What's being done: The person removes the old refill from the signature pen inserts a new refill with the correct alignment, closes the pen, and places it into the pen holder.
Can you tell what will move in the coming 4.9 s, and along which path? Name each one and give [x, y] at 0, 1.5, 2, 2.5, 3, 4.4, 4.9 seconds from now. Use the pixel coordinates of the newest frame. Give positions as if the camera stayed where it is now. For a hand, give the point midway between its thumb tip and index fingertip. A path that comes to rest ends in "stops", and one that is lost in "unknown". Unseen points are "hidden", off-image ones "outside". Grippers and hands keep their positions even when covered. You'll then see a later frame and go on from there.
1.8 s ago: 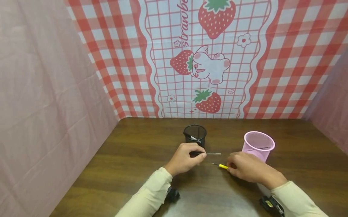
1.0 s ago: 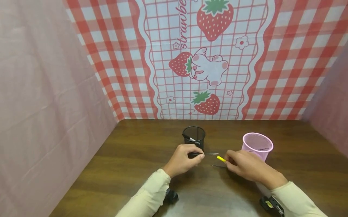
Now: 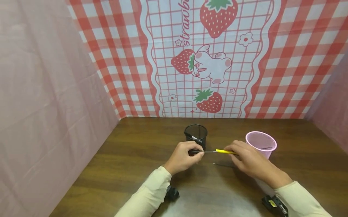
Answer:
yellow pen barrel: [226, 152] [223, 154] [221, 155] [220, 156] stops
left hand: [206, 153] [208, 153] [209, 154] [212, 156] [213, 156] [214, 155] [210, 157]
right hand: [230, 152] [227, 155] [223, 156] [223, 157] [222, 158] [221, 157] [219, 157]

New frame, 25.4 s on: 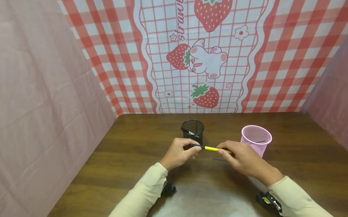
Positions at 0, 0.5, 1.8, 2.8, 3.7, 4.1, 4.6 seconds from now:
right hand: [221, 151] [224, 151] [221, 153] [221, 153] [221, 155] [220, 156] [218, 158]

